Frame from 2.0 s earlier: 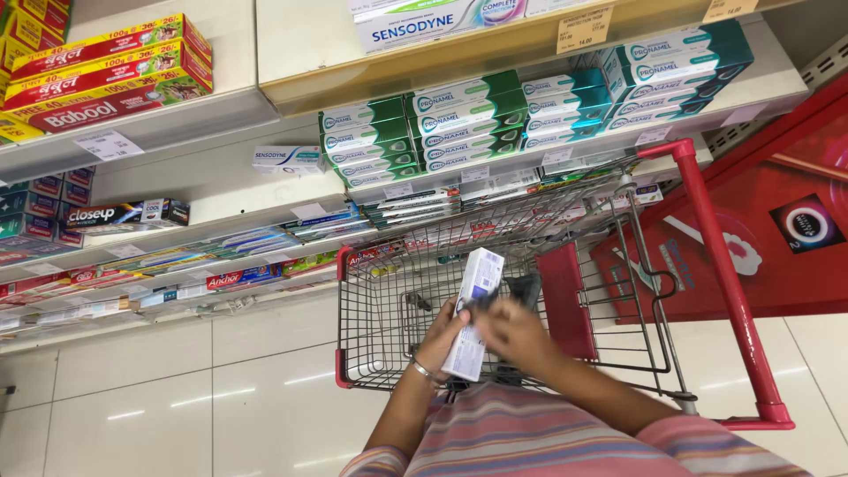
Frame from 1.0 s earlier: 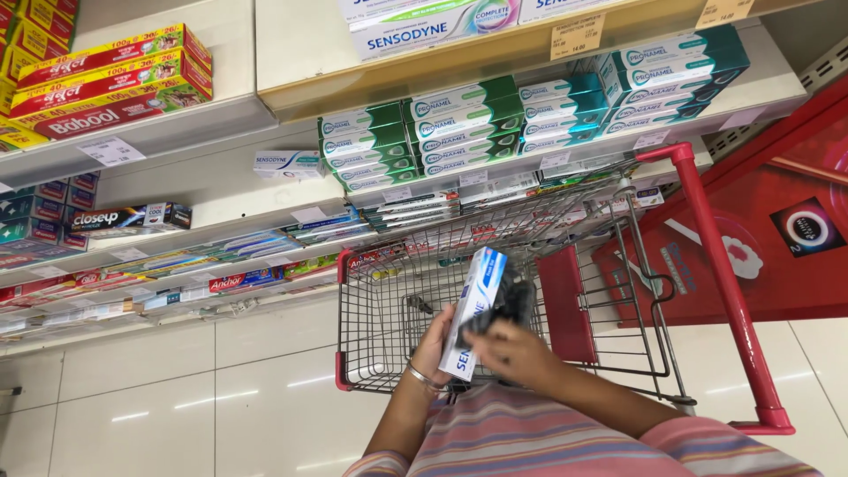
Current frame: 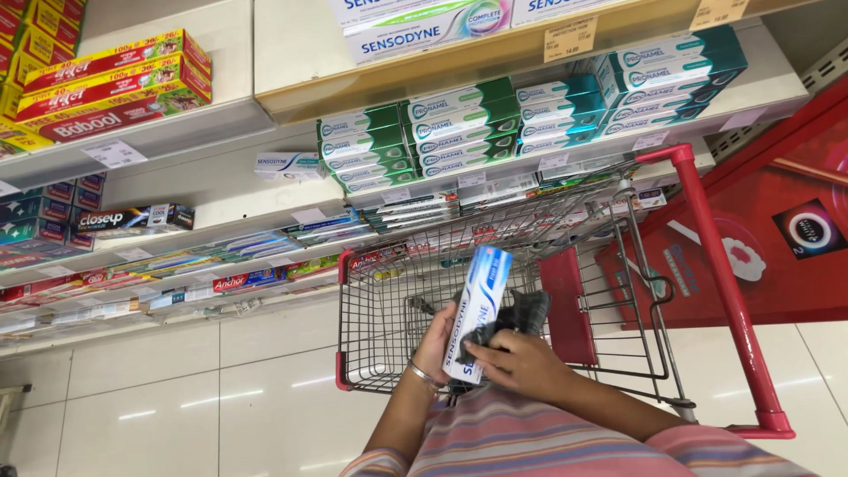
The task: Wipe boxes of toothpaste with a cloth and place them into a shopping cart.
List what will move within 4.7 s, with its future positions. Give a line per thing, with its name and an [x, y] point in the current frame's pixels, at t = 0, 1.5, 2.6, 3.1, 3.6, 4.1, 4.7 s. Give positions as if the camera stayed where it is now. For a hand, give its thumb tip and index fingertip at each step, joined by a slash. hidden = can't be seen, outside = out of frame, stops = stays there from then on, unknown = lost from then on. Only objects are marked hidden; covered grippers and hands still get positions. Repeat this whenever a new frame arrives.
dark grey plaid cloth: [517, 318] [502, 317] [507, 329] [519, 338] [513, 342] [525, 327] [507, 345]
left hand: [452, 303]/[483, 308] [451, 294]/[482, 300] [465, 305]/[486, 312] [480, 320]/[490, 321] [470, 306]/[493, 313] [482, 316]/[494, 303] [468, 307]/[491, 305]
right hand: [483, 362]/[469, 341] [481, 369]/[469, 347] [484, 341]/[491, 347] [496, 284]/[492, 270] [498, 290]/[493, 277] [509, 264]/[506, 243] [499, 284]/[494, 261]

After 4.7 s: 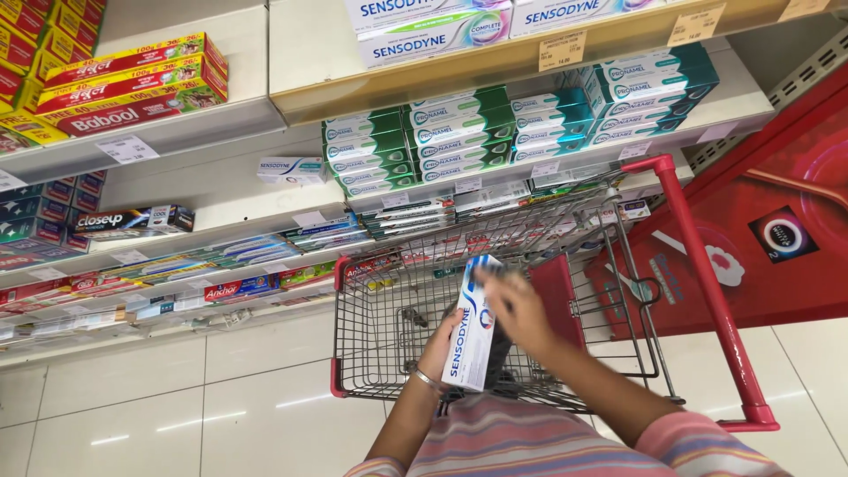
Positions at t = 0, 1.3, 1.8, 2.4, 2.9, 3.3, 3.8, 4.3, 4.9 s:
white and blue Sensodyne toothpaste box: [473, 323] [595, 364] [565, 173] outside outside outside outside stops
dark grey plaid cloth: [500, 347] [599, 348] stops
left hand: [460, 311]/[484, 309] [606, 374]/[606, 339] [543, 209]/[554, 152] outside outside outside unknown
right hand: [491, 287]/[485, 264] [677, 343]/[684, 320] [582, 213]/[597, 136] unknown

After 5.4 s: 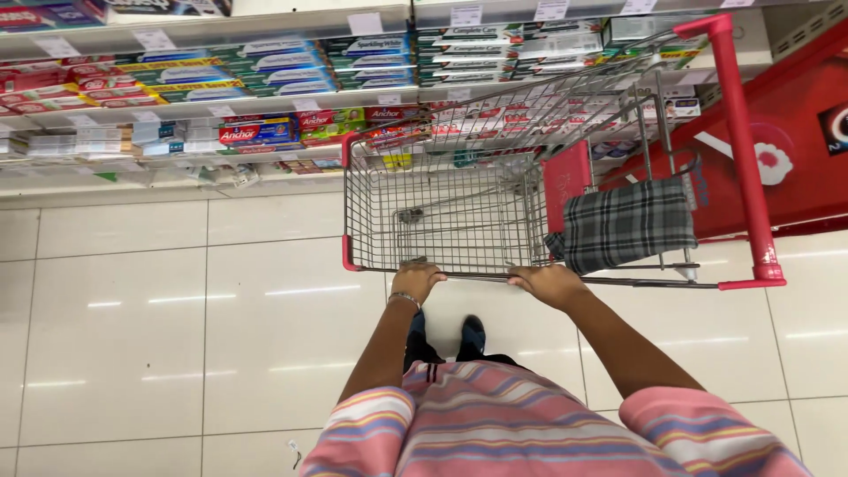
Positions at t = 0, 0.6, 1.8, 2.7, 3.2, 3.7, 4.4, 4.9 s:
Sensodyne saver pack with red corner: hidden hidden hidden hidden hidden hidden [485, 49] [457, 258]
left hand: [446, 276]/[436, 275] [417, 265]/[410, 266] outside unknown
right hand: [511, 283]/[512, 270] [477, 279]/[485, 268] outside unknown

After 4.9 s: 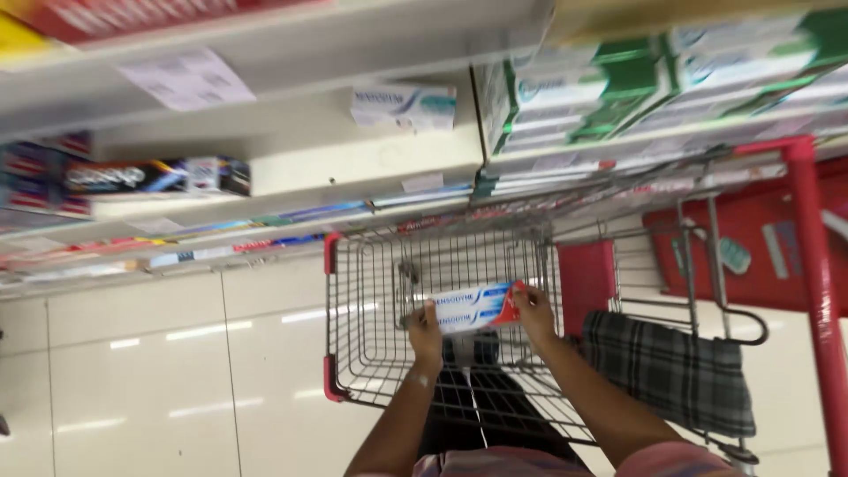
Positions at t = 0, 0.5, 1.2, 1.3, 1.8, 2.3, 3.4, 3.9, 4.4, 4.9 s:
Sensodyne saver pack with red corner: [477, 307] [473, 291] [470, 273] [470, 273] [470, 273] [470, 273] [470, 273] [470, 273] hidden hidden
Sensodyne saver pack with red corner: hidden hidden hidden hidden hidden hidden [479, 272] [464, 305] [456, 294] [465, 283]
left hand: [432, 302]/[434, 307] [448, 284]/[433, 281] [483, 186]/[468, 159] [484, 142]/[461, 94] unknown
right hand: [517, 289]/[519, 289] [493, 295]/[499, 280] [470, 190]/[473, 152] [472, 148]/[474, 85] unknown

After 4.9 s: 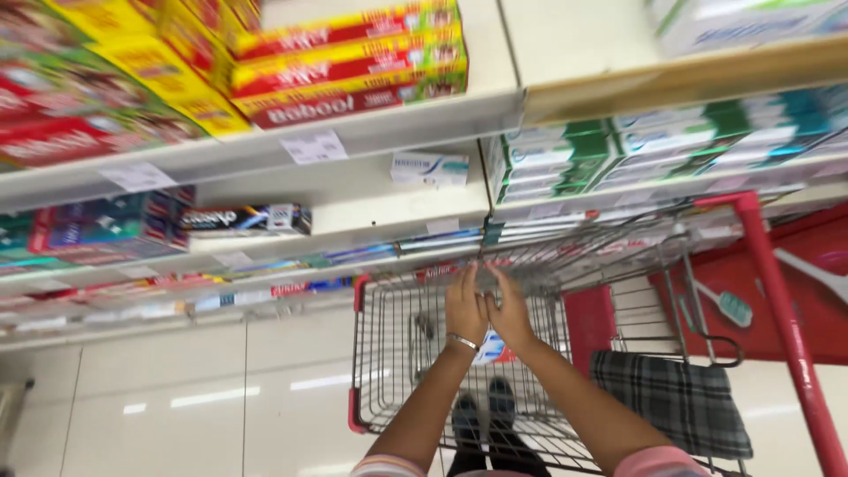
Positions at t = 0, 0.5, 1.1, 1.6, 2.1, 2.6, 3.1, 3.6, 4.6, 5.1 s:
Sensodyne saver pack with red corner: hidden hidden hidden hidden hidden hidden hidden [520, 290] [486, 362] [478, 329]
left hand: [479, 293]/[474, 264] outside outside outside outside unknown

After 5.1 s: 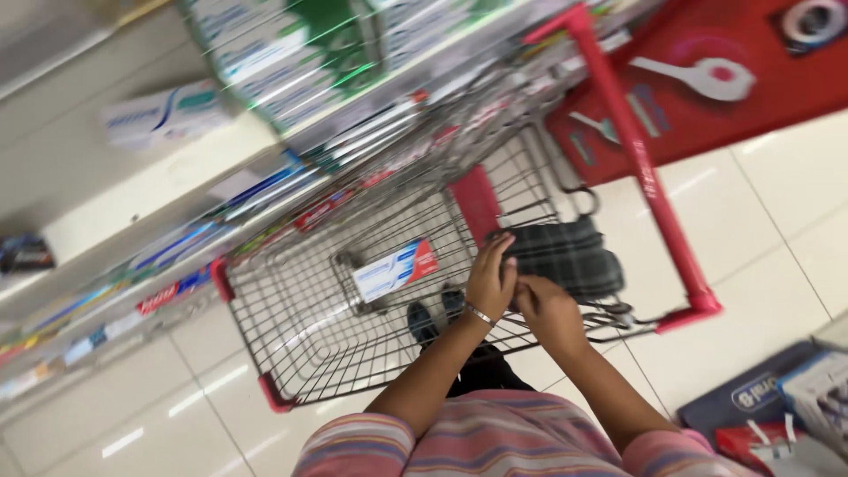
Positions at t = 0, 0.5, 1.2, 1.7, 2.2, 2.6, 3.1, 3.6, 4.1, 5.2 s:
dark grey plaid cloth: [563, 258] [546, 259] [519, 239] hidden outside outside outside outside hidden [472, 246]
left hand: [510, 259]/[509, 236] [565, 267]/[547, 246] [522, 137]/[491, 115] unknown
right hand: [520, 289]/[519, 278] [579, 234]/[575, 243] [589, 172]/[555, 157] unknown

